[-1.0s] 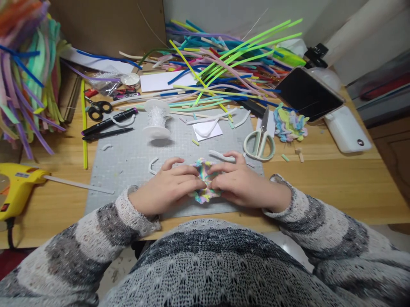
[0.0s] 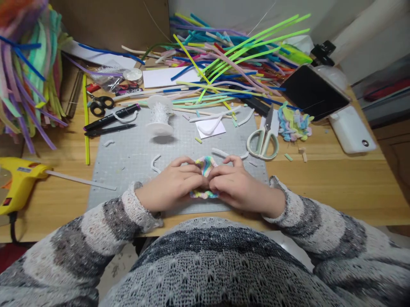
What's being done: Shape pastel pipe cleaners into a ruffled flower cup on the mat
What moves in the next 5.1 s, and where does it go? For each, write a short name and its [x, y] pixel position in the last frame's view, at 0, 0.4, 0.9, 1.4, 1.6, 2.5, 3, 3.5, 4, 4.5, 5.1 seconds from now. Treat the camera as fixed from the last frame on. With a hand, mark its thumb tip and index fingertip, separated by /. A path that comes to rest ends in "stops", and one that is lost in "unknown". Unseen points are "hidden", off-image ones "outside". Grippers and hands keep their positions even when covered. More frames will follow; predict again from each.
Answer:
pastel pipe cleaner flower cup: [205, 177] [206, 180] [207, 179] [205, 179] [205, 176] [207, 177] [204, 180] [207, 178] [215, 167] [212, 165] [195, 173]
left hand: [202, 190]/[206, 190] [201, 189]/[208, 188] [202, 188]/[209, 185] [199, 191]/[209, 189] [200, 189]/[208, 185] [204, 190]/[203, 186] [201, 192]/[206, 192] [201, 187]/[207, 188] [196, 183]/[202, 150] [191, 153]/[197, 151] [156, 167]/[157, 155]
right hand: [218, 186]/[214, 193] [214, 194]/[215, 194] [217, 185]/[216, 191] [214, 190]/[211, 192] [216, 188]/[213, 192] [213, 189]/[213, 192] [216, 194]/[216, 193] [215, 188]/[214, 193] [233, 157]/[236, 158] [243, 143]/[209, 156] [262, 150]/[249, 150]

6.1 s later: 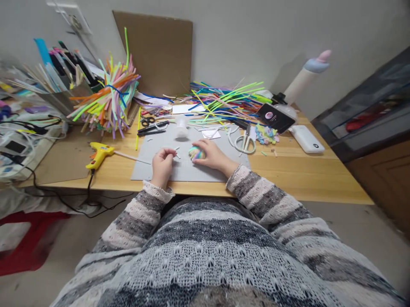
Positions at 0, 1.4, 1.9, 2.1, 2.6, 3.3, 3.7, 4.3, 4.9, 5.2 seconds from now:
pastel pipe cleaner flower cup: [197, 154] [207, 151] [205, 154] stops
left hand: [173, 155]/[175, 153] [206, 141]/[205, 142] [204, 145]/[203, 148] [204, 145]/[202, 150] [204, 146]/[202, 151] [197, 164]/[203, 160] [203, 164]/[207, 166] [201, 164]/[205, 165] [201, 162]/[206, 159] [199, 161]/[206, 162]
right hand: [193, 161]/[192, 144] [208, 135]/[205, 140] [207, 147]/[205, 145] [208, 146]/[205, 147] [207, 146]/[205, 147] [212, 160]/[209, 157] [214, 164]/[210, 166] [211, 165]/[207, 167] [211, 165]/[208, 166] [214, 164]/[212, 165]

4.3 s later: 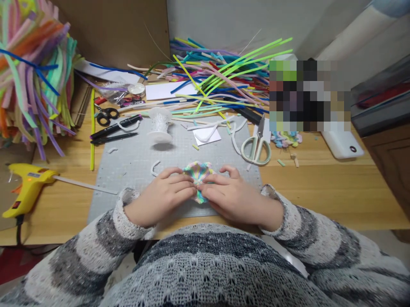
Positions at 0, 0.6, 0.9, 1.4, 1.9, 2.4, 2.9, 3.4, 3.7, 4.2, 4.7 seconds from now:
left hand: [193, 196]/[199, 194] [193, 189]/[201, 184] [190, 189]/[200, 190] [194, 188]/[202, 181] [186, 185]/[204, 181] [191, 185]/[205, 178] [193, 188]/[204, 185] [195, 187]/[205, 183] [193, 186]/[204, 185] [193, 188]/[203, 184] [199, 190]/[201, 184]
right hand: [207, 197]/[202, 198] [207, 193]/[203, 194] [212, 193]/[210, 194] [205, 189]/[204, 191] [207, 192]/[207, 195] [210, 189]/[210, 194] [208, 194]/[207, 194] [212, 188]/[209, 192] [209, 191]/[208, 193] [209, 188]/[208, 192] [206, 192]/[205, 191]

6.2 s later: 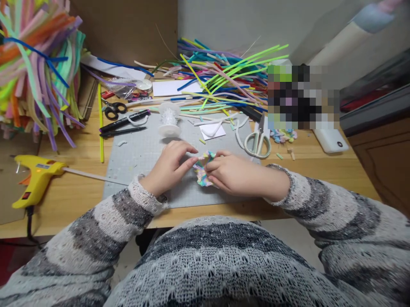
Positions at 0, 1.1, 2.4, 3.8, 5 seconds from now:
left hand: [197, 159]/[197, 154] [200, 177]/[200, 178] [198, 177]/[208, 177] [208, 178]/[211, 171] [207, 178]/[210, 172]
right hand: [208, 177]/[208, 180] [218, 178]/[211, 180] [215, 181]/[211, 181] [217, 180]/[219, 180] [219, 177]/[217, 178]

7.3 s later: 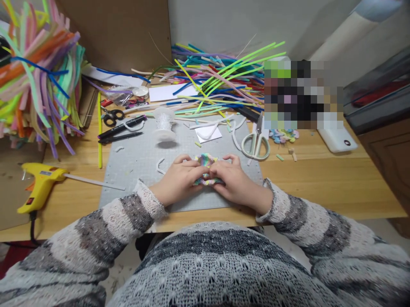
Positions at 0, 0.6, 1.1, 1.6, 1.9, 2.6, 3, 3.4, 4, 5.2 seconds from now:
left hand: [207, 182]/[208, 175] [199, 184]/[208, 181] [203, 184]/[204, 180] [195, 182]/[206, 182] [195, 184]/[207, 183] [202, 184]/[209, 181] [205, 187]/[206, 185] [206, 187]/[207, 181] [198, 183]/[206, 183] [201, 186]/[207, 181]

